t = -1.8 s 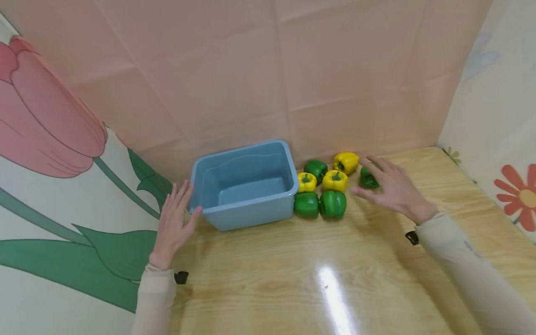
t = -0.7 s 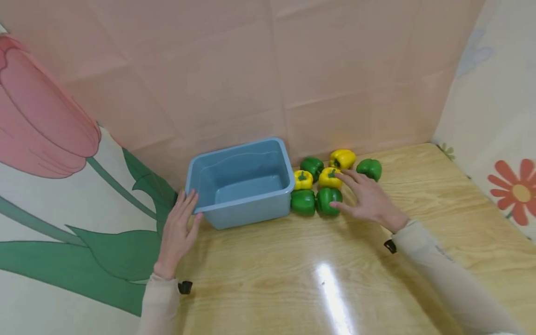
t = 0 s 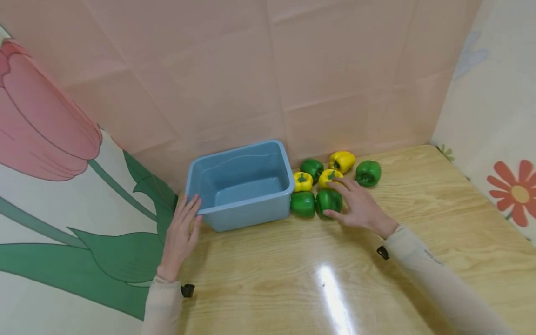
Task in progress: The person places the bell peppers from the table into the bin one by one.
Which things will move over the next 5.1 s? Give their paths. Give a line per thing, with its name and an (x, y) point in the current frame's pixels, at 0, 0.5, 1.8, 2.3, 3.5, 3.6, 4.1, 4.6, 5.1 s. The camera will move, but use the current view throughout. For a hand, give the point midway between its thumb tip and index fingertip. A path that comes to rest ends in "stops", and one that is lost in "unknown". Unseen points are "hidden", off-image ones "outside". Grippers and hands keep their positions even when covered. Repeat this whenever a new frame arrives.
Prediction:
green bell pepper: (329, 203) (329, 203) (327, 206) (328, 207) (331, 202) (330, 201) (330, 197) (328, 194) (325, 191)
right hand: (336, 197) (330, 201) (327, 209) (330, 210) (331, 205) (331, 205) (330, 201) (327, 197) (325, 195)

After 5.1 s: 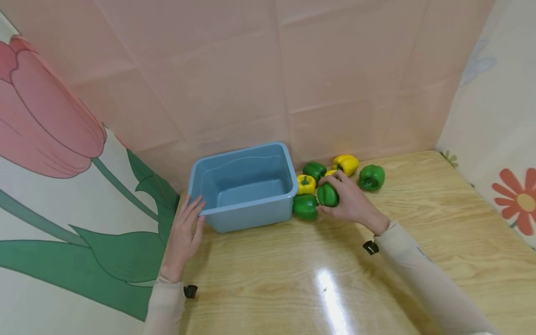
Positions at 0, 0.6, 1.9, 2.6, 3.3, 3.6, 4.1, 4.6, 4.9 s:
green bell pepper: (328, 195) (328, 193) (325, 188) (322, 184) (315, 179) (312, 179) (309, 178) (303, 176) (301, 176)
right hand: (329, 198) (328, 196) (324, 191) (320, 187) (313, 182) (310, 181) (307, 180) (301, 178) (298, 178)

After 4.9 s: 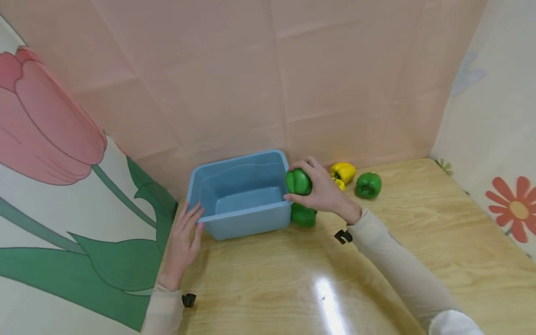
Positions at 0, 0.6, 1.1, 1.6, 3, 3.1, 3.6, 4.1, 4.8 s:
green bell pepper: (299, 182) (292, 183) (284, 183) (277, 183) (264, 178) (263, 178) (254, 183) stops
right hand: (296, 185) (290, 185) (284, 184) (277, 183) (263, 178) (261, 178) (253, 184) stops

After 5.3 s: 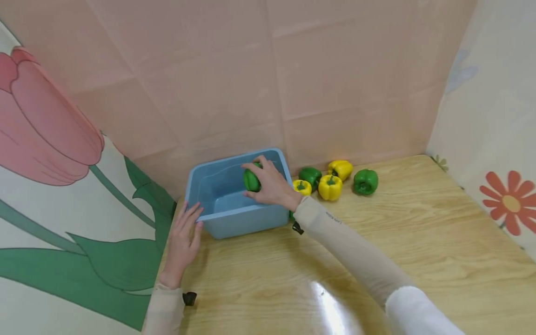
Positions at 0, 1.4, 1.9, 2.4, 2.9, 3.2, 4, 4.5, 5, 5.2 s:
green bell pepper: (254, 179) (231, 206) stops
right hand: (251, 180) (251, 180) (252, 179) (253, 182) (256, 182) (258, 182) (266, 183) (274, 180) (285, 177) (289, 175)

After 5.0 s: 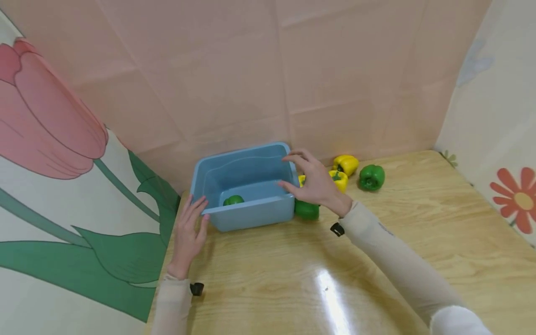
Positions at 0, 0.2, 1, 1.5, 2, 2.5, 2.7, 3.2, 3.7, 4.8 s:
right hand: (289, 173) (293, 170) (308, 171) (314, 178) (316, 184) (317, 191) (317, 193) (315, 196) (312, 200) (306, 209)

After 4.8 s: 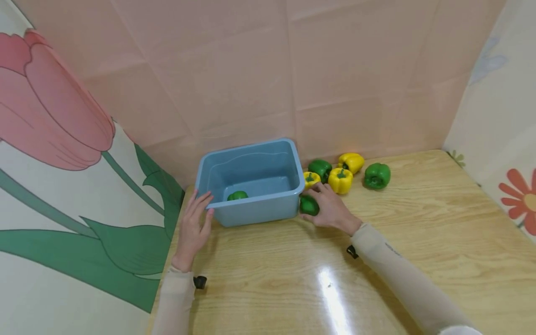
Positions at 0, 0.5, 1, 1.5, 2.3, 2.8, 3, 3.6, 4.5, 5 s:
green bell pepper: (311, 205) (310, 207) (310, 208) (310, 209) (310, 209) (312, 206) (312, 204) (315, 200) (321, 194) (322, 190)
right hand: (311, 206) (310, 209) (311, 211) (312, 211) (314, 212) (315, 209) (315, 207) (318, 203) (324, 195) (324, 192)

